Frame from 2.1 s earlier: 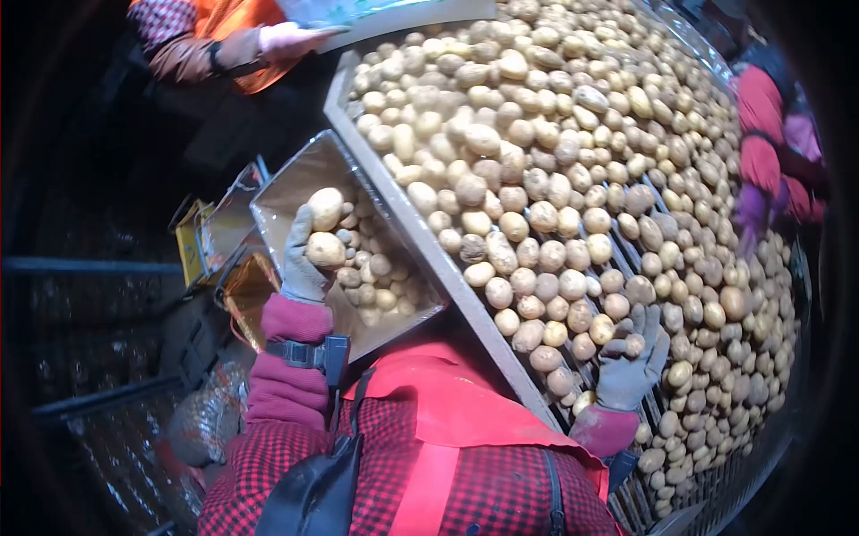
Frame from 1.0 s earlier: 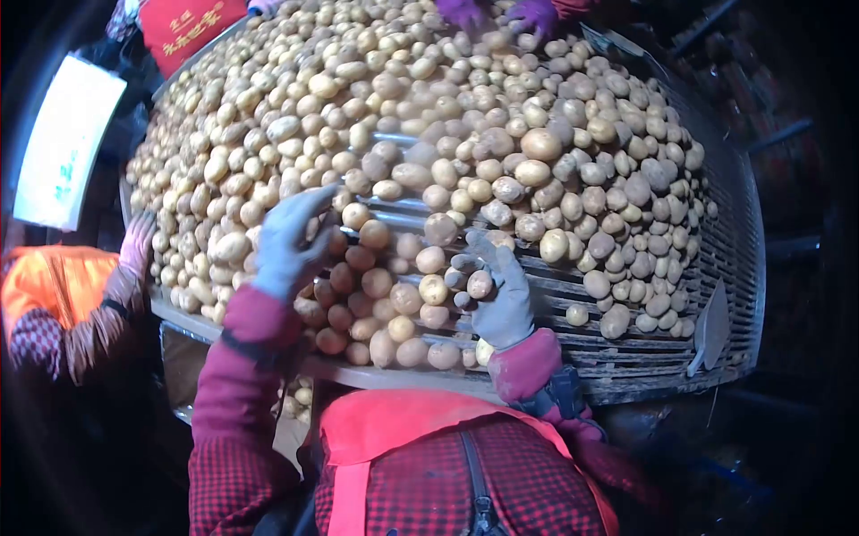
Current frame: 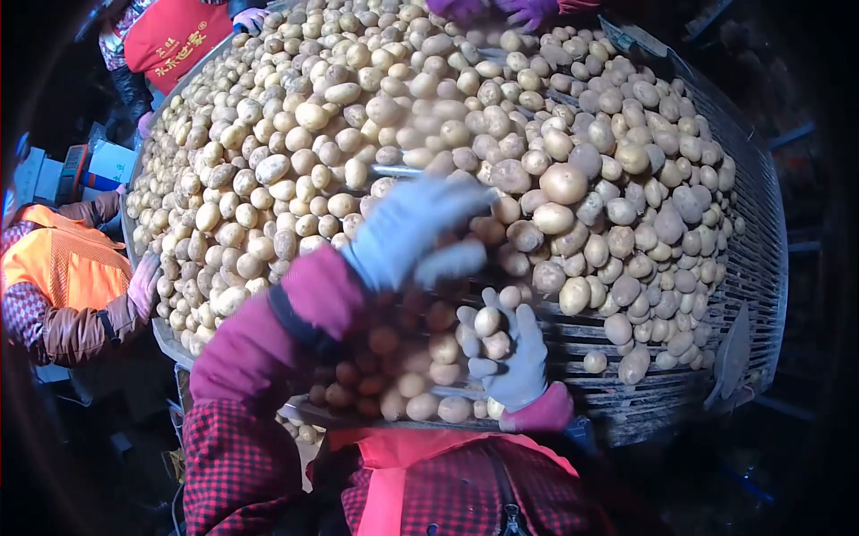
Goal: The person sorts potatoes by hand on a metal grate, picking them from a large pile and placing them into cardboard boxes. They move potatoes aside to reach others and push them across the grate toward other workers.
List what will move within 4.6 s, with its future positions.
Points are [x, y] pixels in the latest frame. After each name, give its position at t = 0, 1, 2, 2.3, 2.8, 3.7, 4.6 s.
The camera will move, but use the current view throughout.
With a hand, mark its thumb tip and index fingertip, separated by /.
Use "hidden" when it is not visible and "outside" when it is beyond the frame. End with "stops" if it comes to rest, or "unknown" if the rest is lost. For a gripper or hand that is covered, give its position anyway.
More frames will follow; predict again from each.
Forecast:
handful of small potatoes: [491, 334] [491, 336] [514, 346] [499, 341] [503, 332] [497, 334] [492, 344]
left hand: [479, 254]/[494, 203] [397, 165]/[389, 149] [501, 338]/[517, 300] [363, 147]/[372, 122] [308, 97]/[313, 80] [356, 228]/[359, 191] [302, 275]/[306, 243]
right hand: [525, 304]/[485, 293] [507, 310]/[478, 295] [513, 319]/[484, 296] [531, 310]/[479, 297] [528, 295]/[483, 286] [532, 302]/[485, 290] [531, 307]/[475, 293]

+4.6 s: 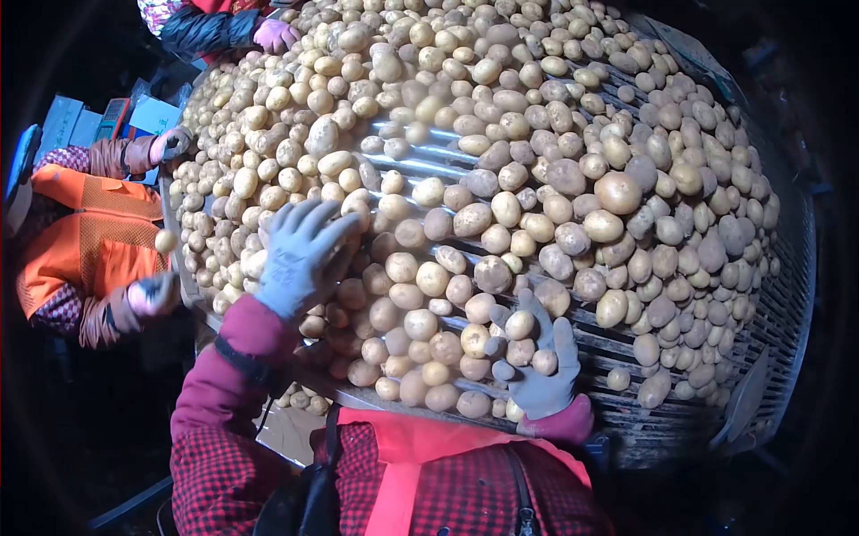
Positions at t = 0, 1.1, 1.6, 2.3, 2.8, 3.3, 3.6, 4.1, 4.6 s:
left hand: [342, 247]/[352, 216] [514, 178]/[502, 155] [436, 137]/[451, 115] [455, 135]/[464, 122] [396, 205]/[402, 189] [542, 278]/[572, 238] [487, 193]/[507, 169] [412, 190]/[404, 180] [409, 196]/[412, 182]
right hand: [571, 314]/[517, 290] [558, 325]/[519, 297] [575, 326]/[524, 300] [575, 309]/[526, 292] [573, 317]/[522, 293] [574, 317]/[524, 303] [574, 318]/[523, 305] [568, 317]/[517, 305] [567, 321]/[516, 308]

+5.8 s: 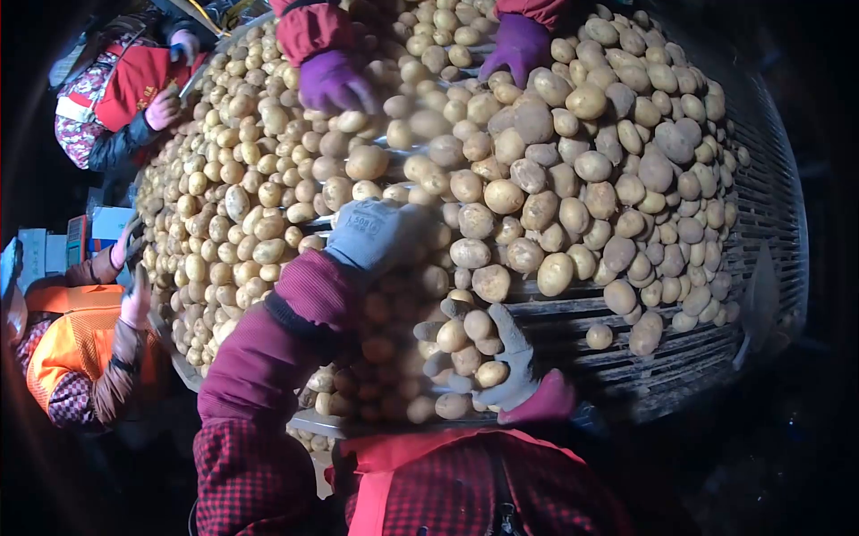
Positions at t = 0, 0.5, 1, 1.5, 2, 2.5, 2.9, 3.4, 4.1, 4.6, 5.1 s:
handful of small potatoes: [472, 347] [474, 340] [470, 354] [466, 371] [459, 391] [458, 382] [459, 376] [467, 365] [504, 330] [605, 355] [600, 356]
left hand: [413, 243]/[413, 222] [435, 319]/[438, 279] [437, 296]/[448, 271] [447, 320]/[458, 288] [389, 361]/[403, 345] [425, 282]/[448, 253] [430, 273]/[440, 260] [256, 318]/[269, 290] [282, 373]/[294, 370] [478, 412]/[467, 399] [497, 399]/[501, 378]

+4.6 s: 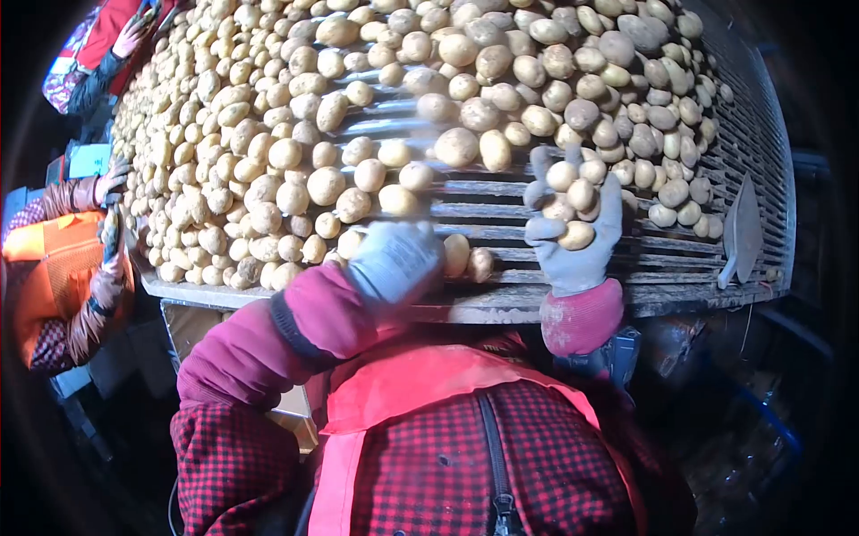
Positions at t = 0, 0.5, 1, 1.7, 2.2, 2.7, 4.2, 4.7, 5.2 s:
handful of small potatoes: [572, 200] [566, 201] [560, 202] [557, 196] [553, 201] [552, 204] [245, 279] [217, 396] [218, 434]
left hand: [430, 273]/[419, 259] [446, 232]/[452, 219] [490, 160]/[483, 154] [456, 126]/[455, 114] [393, 125]/[409, 98] [451, 130]/[448, 125] [254, 291]/[189, 335] [223, 409]/[204, 414] [226, 425]/[218, 428]
right hand: [612, 174]/[569, 141] [607, 173]/[561, 147] [599, 173]/[553, 150] [595, 168]/[547, 149] [592, 169]/[546, 153] [594, 171]/[546, 155] [283, 217]/[238, 200] [203, 381]/[203, 357] [211, 433]/[207, 438]

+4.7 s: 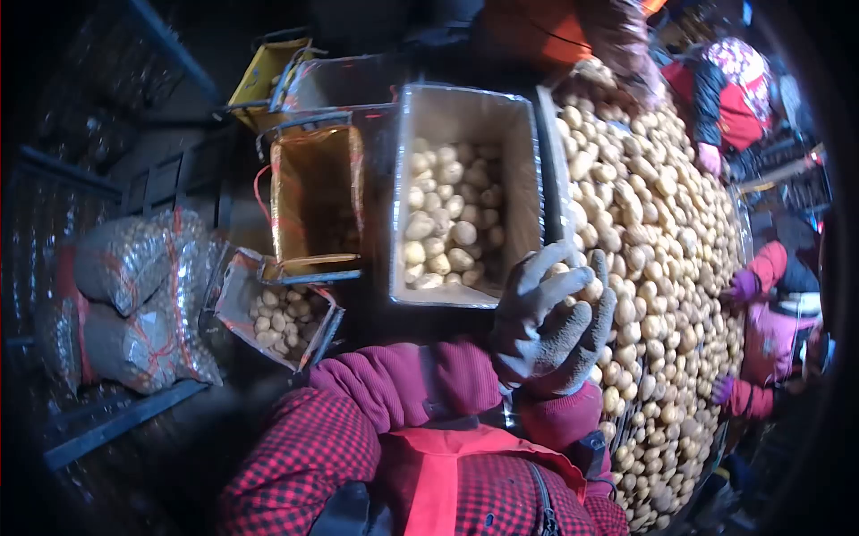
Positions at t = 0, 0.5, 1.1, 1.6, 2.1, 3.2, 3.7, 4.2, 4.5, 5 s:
large round tan potato: [687, 341] [687, 341] [687, 341] [687, 341] [687, 341] [687, 341] [687, 341] [691, 341] [693, 307] [679, 299]
handful of small potatoes: [570, 281] [414, 170] hidden hidden hidden hidden hidden hidden hidden hidden
left hand: [583, 311]/[583, 278] [428, 193]/[415, 168] [409, 128]/[391, 105] [617, 274]/[630, 235] [617, 293]/[637, 260] [612, 295]/[627, 269] [616, 300]/[627, 272] [618, 296]/[633, 272] [697, 311]/[693, 285] [698, 305]/[685, 286]
right hand: [615, 296]/[588, 257] [440, 174]/[414, 147] [475, 157]/[475, 149] [630, 391]/[649, 377] [582, 447]/[620, 436] [659, 279]/[688, 280] [688, 293]/[706, 282] [687, 344]/[704, 342] [691, 323]/[720, 303] [674, 320]/[703, 298]

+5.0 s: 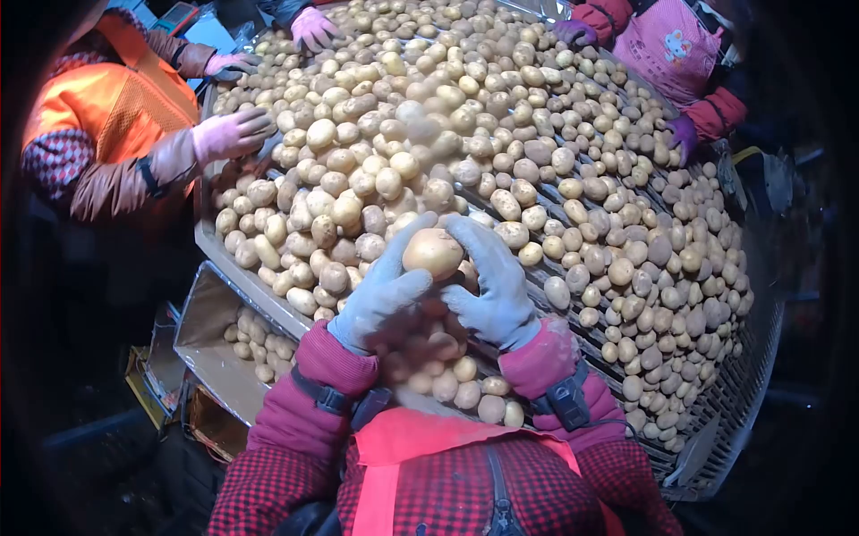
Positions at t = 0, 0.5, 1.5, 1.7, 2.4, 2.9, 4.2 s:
large round tan potato: [432, 255] [350, 313] [229, 436] [230, 434] hidden hidden hidden
left hand: [425, 277]/[432, 219] [351, 357]/[337, 268] [219, 443]/[213, 432] [224, 441]/[217, 436] [357, 183]/[354, 141] [466, 224]/[483, 193] [304, 157]/[301, 136]
right hand: [449, 286]/[450, 221] [428, 314]/[444, 263] [428, 311]/[424, 281] [433, 307]/[431, 277] [473, 301]/[476, 275] [488, 297]/[485, 272] [524, 269]/[529, 245]

